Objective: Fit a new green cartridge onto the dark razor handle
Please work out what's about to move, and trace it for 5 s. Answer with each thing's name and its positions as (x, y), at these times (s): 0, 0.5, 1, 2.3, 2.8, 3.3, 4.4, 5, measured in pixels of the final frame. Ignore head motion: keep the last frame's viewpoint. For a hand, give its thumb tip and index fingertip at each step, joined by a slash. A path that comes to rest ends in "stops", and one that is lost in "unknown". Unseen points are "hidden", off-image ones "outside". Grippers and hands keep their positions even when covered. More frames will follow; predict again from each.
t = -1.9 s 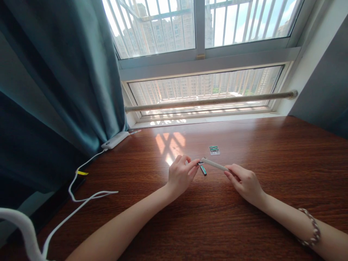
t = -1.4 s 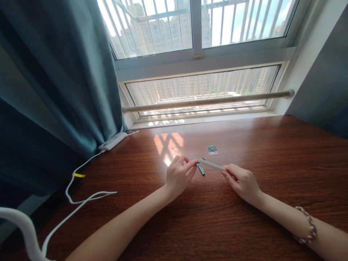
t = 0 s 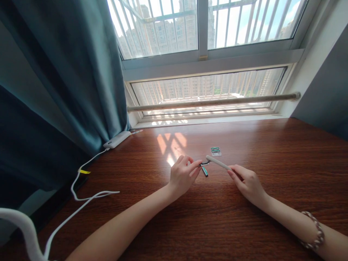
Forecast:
dark razor handle: (202, 165) (200, 164) (199, 164) (195, 174) (195, 174) (195, 174) (194, 174) (199, 165)

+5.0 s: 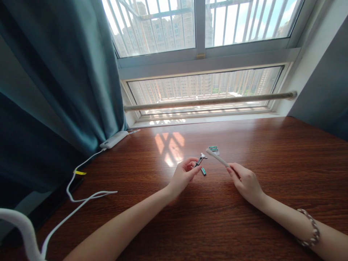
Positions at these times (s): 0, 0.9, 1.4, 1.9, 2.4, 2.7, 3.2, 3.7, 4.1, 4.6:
dark razor handle: (197, 164) (195, 167) (193, 173) (189, 162) (189, 157) (188, 157) (188, 163) stops
white toothbrush: (224, 163) (223, 164) (221, 166) (223, 166) (222, 168) (215, 166) (181, 167) (184, 184) stops
green razor cartridge: (203, 171) (203, 171) (203, 171) (203, 171) (203, 171) (203, 171) (203, 171) (204, 172) (199, 177) (199, 178)
left hand: (202, 166)/(201, 163) (199, 169)/(201, 165) (197, 161)/(205, 167) (189, 161)/(187, 166) (189, 158)/(187, 161) (194, 158)/(189, 155) (185, 153)/(186, 166) (195, 171)/(197, 175) (198, 173)/(199, 179) (198, 174)/(197, 181)
right hand: (229, 170)/(226, 169) (228, 169)/(223, 169) (227, 173)/(222, 169) (230, 169)/(226, 169) (224, 174)/(222, 168) (218, 175)/(215, 173) (203, 177)/(199, 163) (204, 180)/(203, 168) (198, 189)/(200, 174) (199, 188)/(197, 175)

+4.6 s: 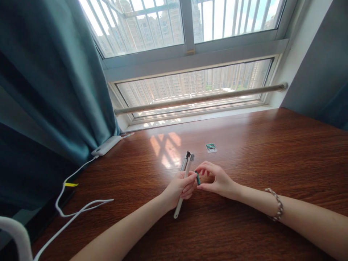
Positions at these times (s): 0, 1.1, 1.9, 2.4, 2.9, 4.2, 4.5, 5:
white toothbrush: (183, 186) (194, 192) (196, 194) (195, 192) (195, 192) (198, 195) (195, 192) (195, 192)
green razor cartridge: (198, 178) (213, 167) stops
left hand: (197, 174)/(196, 181) (201, 182)/(203, 189) (203, 183)/(205, 191) (202, 183)/(205, 189) (203, 182)/(205, 189) (204, 185)/(207, 192) (202, 182)/(205, 188) (201, 181)/(208, 186)
right hand: (199, 189)/(196, 175) (217, 171)/(208, 163) stops

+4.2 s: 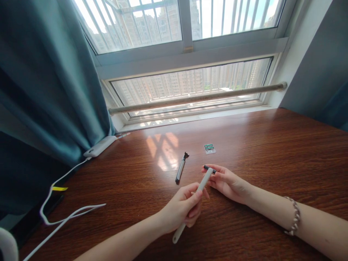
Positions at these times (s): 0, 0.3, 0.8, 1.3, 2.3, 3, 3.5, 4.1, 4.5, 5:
white toothbrush: (195, 201) (192, 197) stops
left hand: (202, 190)/(204, 197) (199, 186)/(203, 192) (198, 186)/(206, 191) (196, 182)/(205, 185) (196, 185)/(206, 188) (197, 186)/(204, 190) (195, 182)/(200, 187) (196, 184)/(201, 189) (196, 184)/(204, 189) (196, 184)/(205, 192)
right hand: (214, 175)/(206, 167) (215, 174)/(207, 165) (214, 174)/(207, 166) (212, 177)/(207, 166) (209, 180)/(207, 167) (209, 179)/(207, 166) (208, 183)/(206, 168) (209, 181)/(207, 167) (209, 179)/(207, 166) (211, 176)/(208, 165)

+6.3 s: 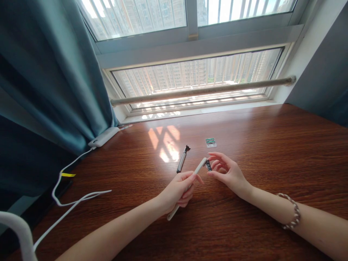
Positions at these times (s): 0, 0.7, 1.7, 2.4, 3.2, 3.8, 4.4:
white toothbrush: (188, 186) (189, 187) (185, 187) (192, 194) (192, 187) (193, 191) (185, 186)
green razor cartridge: (209, 165) (211, 163) (205, 176) (203, 178) (200, 176) (201, 178) (209, 164)
left hand: (197, 174)/(202, 182) (198, 177)/(205, 189) (196, 173)/(193, 179) (202, 174)/(210, 180) (199, 177)/(203, 177) (200, 173)/(205, 181) (194, 170)/(196, 164)
right hand: (209, 173)/(210, 155) (210, 170)/(217, 150) (207, 189)/(209, 163) (206, 189)/(207, 165) (199, 218)/(189, 195) (203, 188)/(200, 170) (213, 171)/(209, 158)

